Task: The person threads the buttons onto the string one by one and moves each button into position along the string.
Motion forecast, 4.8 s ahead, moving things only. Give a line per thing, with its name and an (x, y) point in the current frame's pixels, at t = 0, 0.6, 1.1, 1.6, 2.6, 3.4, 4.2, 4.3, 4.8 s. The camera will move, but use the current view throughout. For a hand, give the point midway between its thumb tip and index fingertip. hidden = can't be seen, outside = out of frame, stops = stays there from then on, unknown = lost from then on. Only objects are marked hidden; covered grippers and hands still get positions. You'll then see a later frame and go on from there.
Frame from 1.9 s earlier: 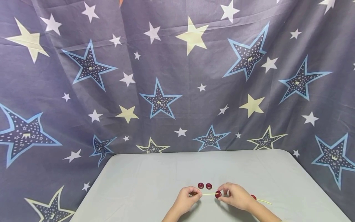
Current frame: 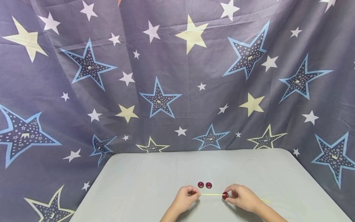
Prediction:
dark red button: (225, 195) (228, 197) (232, 198) (232, 198) (231, 197) (232, 198) hidden hidden hidden
yellow string: (215, 194) (217, 196) (219, 196) (219, 196) (219, 194) (219, 195) (210, 193) (209, 193) (206, 191)
right hand: (221, 195) (224, 197) (227, 199) (228, 198) (228, 195) (221, 189) (210, 189) (208, 190) (202, 191)

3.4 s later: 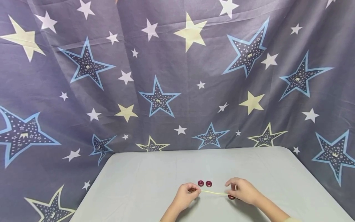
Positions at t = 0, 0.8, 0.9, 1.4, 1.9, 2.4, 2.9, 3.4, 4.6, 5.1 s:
yellow string: (219, 194) (210, 192) (209, 191) (206, 190) (207, 190) (208, 191) (211, 191) stops
left hand: (197, 190) (198, 189) (198, 189) (198, 189) (199, 189) (198, 190) (198, 190) (197, 189) (196, 183) (197, 182)
right hand: (221, 188) (210, 188) (208, 188) (202, 190) (200, 191) (201, 192) (202, 191) stops

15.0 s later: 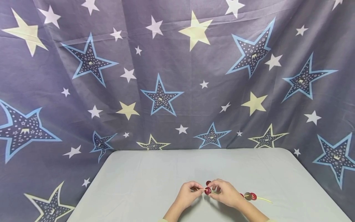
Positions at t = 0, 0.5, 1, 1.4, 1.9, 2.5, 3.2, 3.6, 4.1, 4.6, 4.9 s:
dark red button: (208, 191) (209, 191) (212, 191) (213, 191) (214, 192) (217, 192) (219, 193) (221, 194) (224, 194) (226, 194) (228, 194)
yellow string: (212, 192) (206, 189) (207, 191) (208, 191) (208, 191) (210, 191) (211, 193) (212, 192) (214, 193) stops
right hand: (204, 190) (206, 191) (208, 191) (209, 191) (210, 191) (213, 192) (215, 193) (218, 194) (220, 194) (222, 194) (223, 194)

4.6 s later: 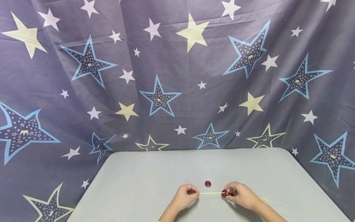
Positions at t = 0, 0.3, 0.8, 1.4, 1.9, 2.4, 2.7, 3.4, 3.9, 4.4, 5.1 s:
yellow string: (214, 193) (214, 192) (213, 193) (212, 193) (212, 193) (212, 194) (213, 194) (208, 193) stops
right hand: (220, 194) (222, 194) (220, 193) (218, 194) (219, 195) (219, 194) (217, 190) (208, 189) (204, 189) (201, 191) (201, 191)

